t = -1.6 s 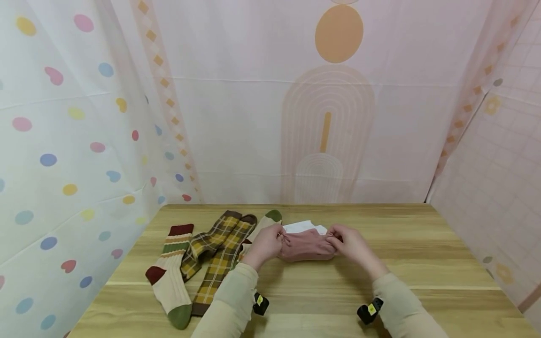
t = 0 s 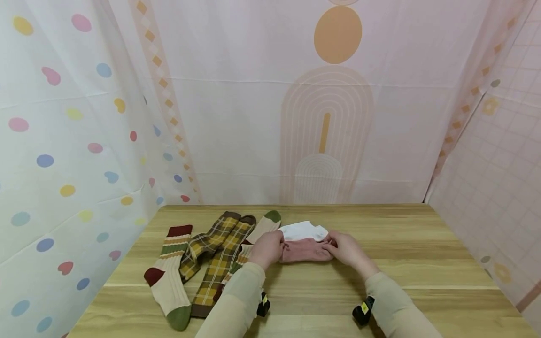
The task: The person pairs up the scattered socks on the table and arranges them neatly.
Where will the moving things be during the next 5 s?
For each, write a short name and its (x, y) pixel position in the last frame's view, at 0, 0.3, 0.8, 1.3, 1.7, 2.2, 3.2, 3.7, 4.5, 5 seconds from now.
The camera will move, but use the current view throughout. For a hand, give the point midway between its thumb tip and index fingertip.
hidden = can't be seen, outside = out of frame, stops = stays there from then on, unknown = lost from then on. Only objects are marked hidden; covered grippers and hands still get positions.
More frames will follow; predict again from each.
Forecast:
pink ankle socks: (305, 251) (306, 251) (306, 251) (304, 249) (303, 250) (302, 252) (302, 235) (300, 226) stops
white ankle socks: (303, 231) (303, 231) (303, 231) (303, 231) (303, 231) (303, 231) (302, 218) (301, 210) stops
left hand: (270, 244) (269, 245) (270, 243) (281, 260) (285, 263) (283, 263) (284, 247) (282, 242) (285, 245) (286, 237)
right hand: (311, 244) (311, 244) (314, 240) (302, 251) (299, 258) (299, 262) (297, 243) (295, 234) (297, 235) (296, 229)

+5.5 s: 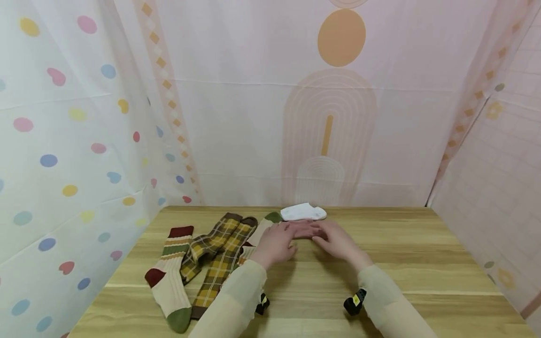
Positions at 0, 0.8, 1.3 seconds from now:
left hand: (285, 235) (273, 231) (258, 229)
right hand: (299, 230) (298, 231) (290, 238)

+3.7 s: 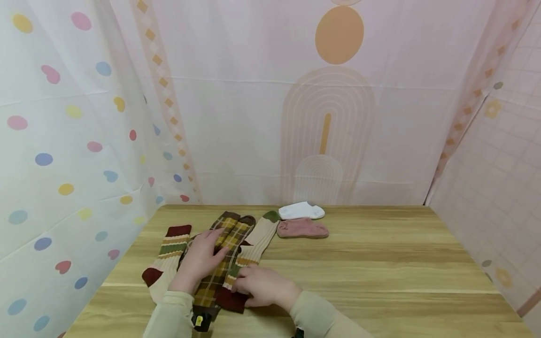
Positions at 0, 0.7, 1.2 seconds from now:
right hand: (227, 296) (229, 271) (236, 243)

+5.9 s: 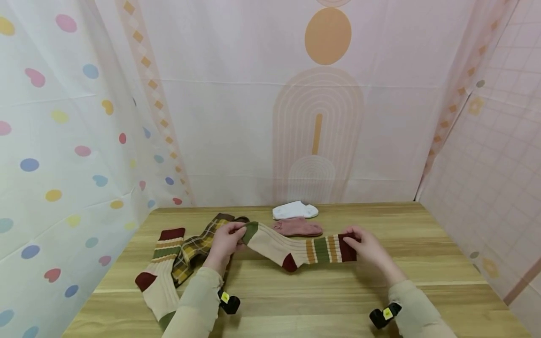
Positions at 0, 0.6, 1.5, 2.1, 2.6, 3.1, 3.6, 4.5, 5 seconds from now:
left hand: (235, 227) (237, 233) (239, 233) (248, 229) (274, 244) (289, 263) (288, 273) (288, 275) (282, 262)
right hand: (329, 236) (327, 227) (326, 225) (326, 224) (324, 230) (319, 246) (320, 249) (319, 245) (315, 235)

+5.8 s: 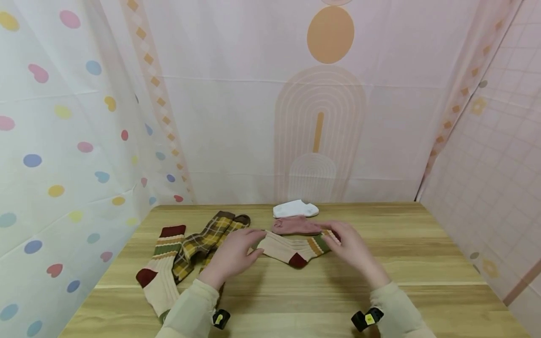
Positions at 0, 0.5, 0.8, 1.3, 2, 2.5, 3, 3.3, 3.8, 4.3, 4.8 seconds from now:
beige striped sock with green toe: (160, 276) (160, 276) (160, 276) (160, 276) (160, 276) (160, 276) (166, 276) (166, 276) (169, 271) (171, 254) (188, 238)
left hand: (253, 241) (234, 234) (225, 235) (203, 237) (176, 244) (164, 253) (160, 262) (160, 264) (157, 263) (154, 241) (168, 218)
right hand: (307, 229) (299, 233) (292, 236) (281, 242) (266, 252) (263, 256) stops

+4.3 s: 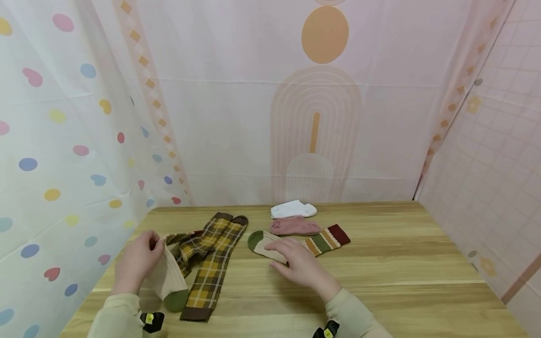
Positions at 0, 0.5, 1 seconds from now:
beige striped sock with green toe: (166, 256) (181, 240) (218, 232)
left hand: (151, 243) (165, 220) (205, 213)

